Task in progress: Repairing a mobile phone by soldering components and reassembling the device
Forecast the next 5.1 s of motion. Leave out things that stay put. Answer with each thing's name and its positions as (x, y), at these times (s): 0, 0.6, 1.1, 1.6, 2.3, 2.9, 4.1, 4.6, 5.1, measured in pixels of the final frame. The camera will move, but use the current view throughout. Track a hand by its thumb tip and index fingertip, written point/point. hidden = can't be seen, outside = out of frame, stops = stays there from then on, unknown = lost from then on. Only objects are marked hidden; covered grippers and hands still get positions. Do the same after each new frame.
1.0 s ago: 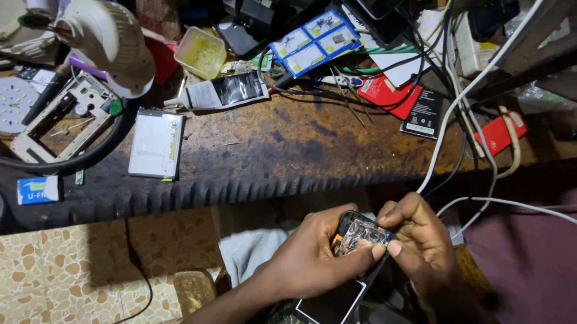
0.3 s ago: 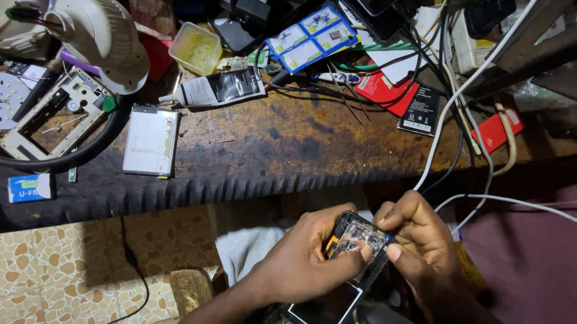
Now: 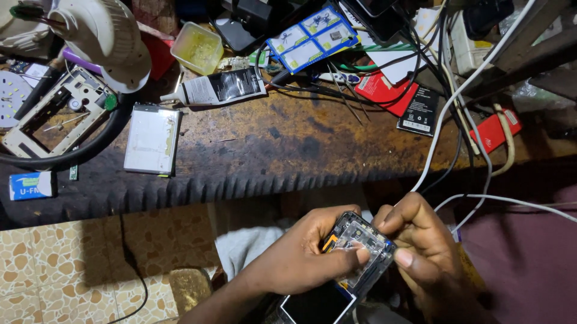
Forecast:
opened keypad mobile phone: (343, 263) (352, 261) (347, 273) (344, 278) (344, 284) (311, 240) (40, 198) outside outside
left hand: (369, 252)/(352, 250) (363, 262)/(343, 256) (371, 264)/(351, 259) (374, 276)/(347, 269) (368, 284)/(347, 271) (280, 234)/(303, 219) outside/(29, 145) outside outside
right hand: (401, 256)/(389, 232) (385, 255)/(387, 240) (403, 276)/(386, 237) (399, 289)/(383, 250) (403, 292)/(385, 252) (345, 211)/(332, 177) (301, 175)/(295, 155) (304, 171)/(298, 157) (306, 171)/(300, 158)

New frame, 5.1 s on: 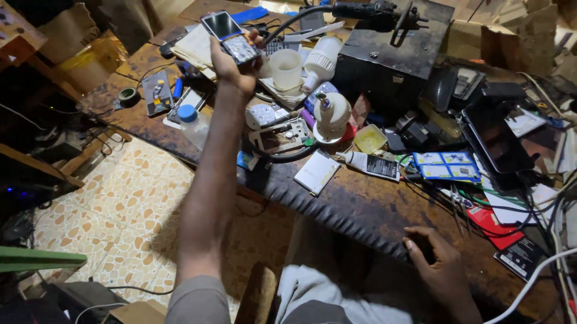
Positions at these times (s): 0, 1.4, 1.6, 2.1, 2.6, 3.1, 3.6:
opened keypad mobile phone: (231, 38) (173, 5) hidden hidden hidden hidden hidden
small pink packet: (362, 109) (362, 109) (362, 109) (370, 103) (381, 95) (400, 229) (406, 245)
left hand: (211, 37)/(249, 29) (154, 11)/outside (190, 11)/outside (359, 103)/(359, 104) (383, 98)/(373, 97) (384, 212)/(390, 219) (393, 229)/(388, 229)
right hand: (408, 244)/(406, 233) (406, 240)/(404, 231) (407, 242)/(404, 232) (407, 242)/(404, 233) (410, 241)/(407, 232) (425, 253)/(420, 220) (411, 251)/(417, 233)

